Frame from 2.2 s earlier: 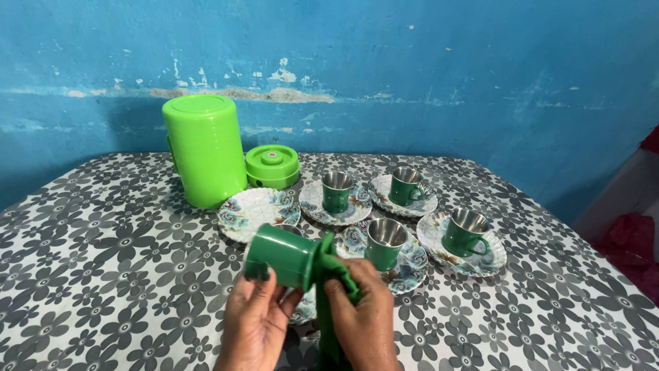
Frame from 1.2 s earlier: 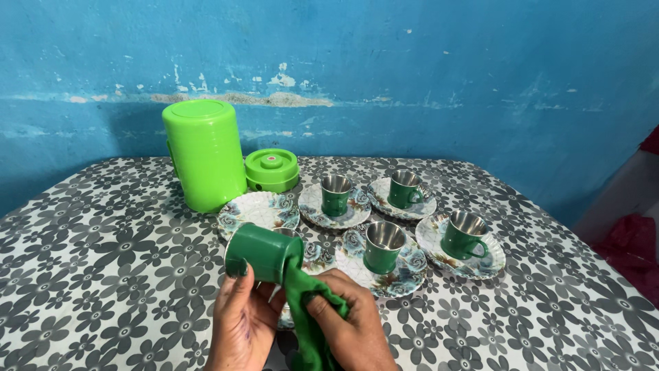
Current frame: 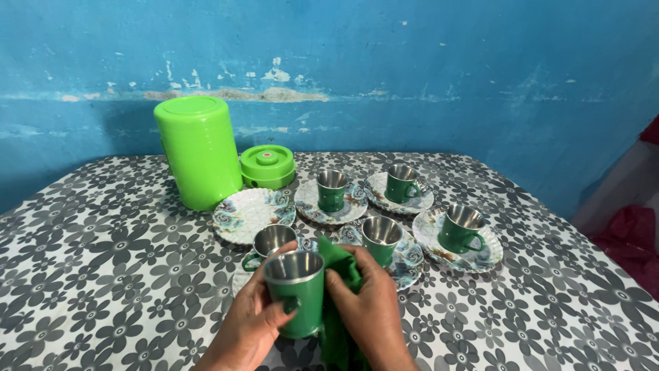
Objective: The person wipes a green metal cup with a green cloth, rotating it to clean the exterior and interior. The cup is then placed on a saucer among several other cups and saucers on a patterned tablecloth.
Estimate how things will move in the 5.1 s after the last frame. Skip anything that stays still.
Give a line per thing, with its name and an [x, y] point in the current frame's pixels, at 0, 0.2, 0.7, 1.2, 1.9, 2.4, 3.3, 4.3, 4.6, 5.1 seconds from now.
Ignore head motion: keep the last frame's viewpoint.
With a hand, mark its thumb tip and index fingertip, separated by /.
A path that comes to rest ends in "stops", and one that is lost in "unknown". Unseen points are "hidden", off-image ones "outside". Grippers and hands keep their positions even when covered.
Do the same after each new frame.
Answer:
green metal cup: [295, 293] [297, 292] [301, 288] [302, 285] [300, 296] [292, 283] [294, 286] [261, 285] [274, 289] [275, 291]
green cloth: [338, 280] [338, 280] [338, 267] [342, 265] [357, 315] [346, 315] [348, 318] [344, 317] [327, 327] [304, 317]
left hand: [292, 305]/[294, 249] [304, 315]/[298, 253] [308, 316]/[298, 251] [314, 317]/[298, 250] [280, 292]/[302, 263] [278, 277]/[291, 260] [279, 275]/[288, 257] [248, 284]/[261, 240] [264, 288]/[275, 245] [263, 266]/[276, 245]
right hand: [330, 275]/[335, 247] [326, 277]/[332, 256] [335, 278]/[328, 252] [334, 272]/[335, 247] [342, 273]/[328, 273] [336, 268]/[334, 279] [327, 303]/[320, 298] [329, 293]/[319, 300] [315, 304]/[301, 313] [299, 304]/[293, 289]

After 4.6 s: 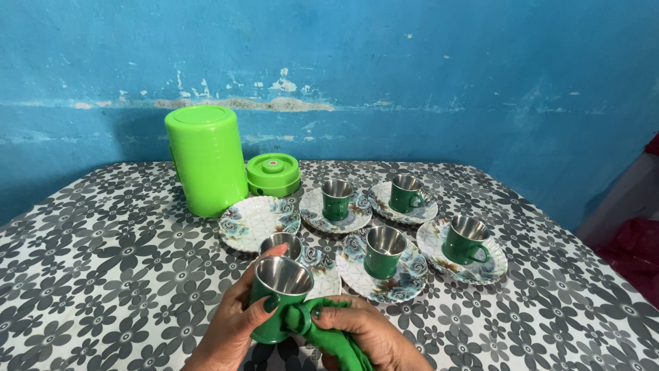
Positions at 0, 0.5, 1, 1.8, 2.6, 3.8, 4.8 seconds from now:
green metal cup: [279, 299] [280, 301] [281, 300] [288, 300] [283, 295] [268, 280] [286, 305]
green cloth: [332, 338] [309, 327] [319, 334] [323, 320] [319, 290] [326, 299] [331, 293]
left hand: [270, 298]/[280, 255] [269, 276]/[281, 255] [281, 285]/[278, 254] [274, 276]/[281, 272] [280, 284]/[261, 265] [237, 277]/[247, 252] [264, 280]/[285, 267]
right hand: [320, 314]/[306, 323] [304, 314]/[298, 299] [315, 316]/[312, 303] [317, 315]/[309, 302] [320, 306]/[315, 267] [331, 296]/[325, 273] [329, 290]/[322, 271]

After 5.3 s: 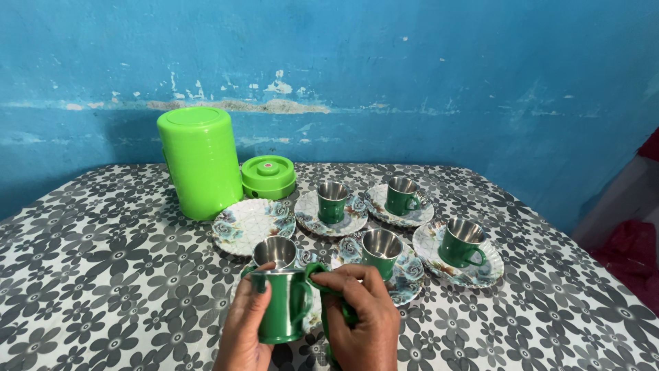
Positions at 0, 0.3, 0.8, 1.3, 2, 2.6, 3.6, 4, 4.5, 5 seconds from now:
green metal cup: [280, 306] [288, 313] [288, 308] [287, 307] [295, 296] [290, 300] [301, 303] [304, 301] stops
green cloth: [325, 294] [322, 294] [322, 295] [318, 291] [330, 298] [322, 296] [328, 289] [338, 289] [340, 307] [341, 310]
left hand: [264, 285]/[276, 265] [287, 296]/[284, 274] [279, 289]/[287, 267] [274, 287]/[286, 265] [269, 295]/[284, 274] [285, 290]/[273, 266] [287, 296]/[283, 269] [278, 297]/[287, 267] [270, 288]/[278, 257] [261, 284]/[280, 259]
right hand: [327, 294]/[320, 275] [332, 299]/[320, 284] [325, 297]/[317, 285] [325, 297]/[316, 278] [331, 289]/[327, 269] [326, 300]/[314, 274] [333, 295]/[321, 269] [340, 285]/[328, 269] [342, 281]/[334, 266] [342, 279]/[333, 267]

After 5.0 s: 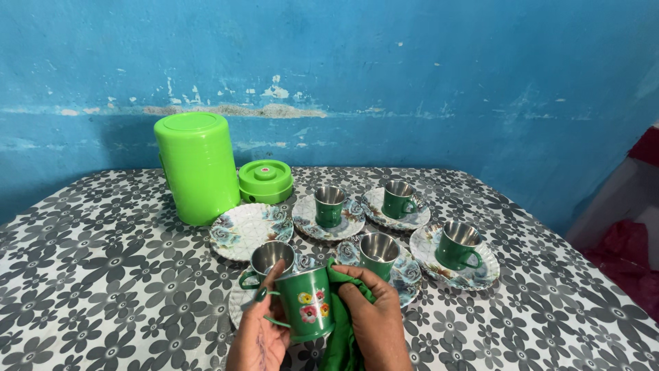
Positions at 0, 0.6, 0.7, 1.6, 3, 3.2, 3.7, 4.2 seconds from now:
green metal cup: [305, 303] [304, 301] [303, 303] [299, 308] [292, 312] [298, 315] [295, 310] [277, 293]
green cloth: [340, 314] [339, 316] [339, 318] [336, 319] [323, 299] [329, 306] [328, 296] [299, 314]
left hand: [260, 290]/[279, 264] [260, 291]/[278, 270] [256, 294]/[275, 274] [268, 299]/[264, 293] [265, 295]/[284, 276] [268, 293]/[292, 274] [266, 293]/[290, 274] [260, 293]/[262, 266]
right hand: [340, 284]/[332, 272] [342, 286]/[334, 272] [339, 286]/[332, 272] [337, 290]/[330, 277] [326, 299]/[317, 275] [330, 292]/[321, 280] [331, 298]/[320, 276] [312, 324]/[295, 303]

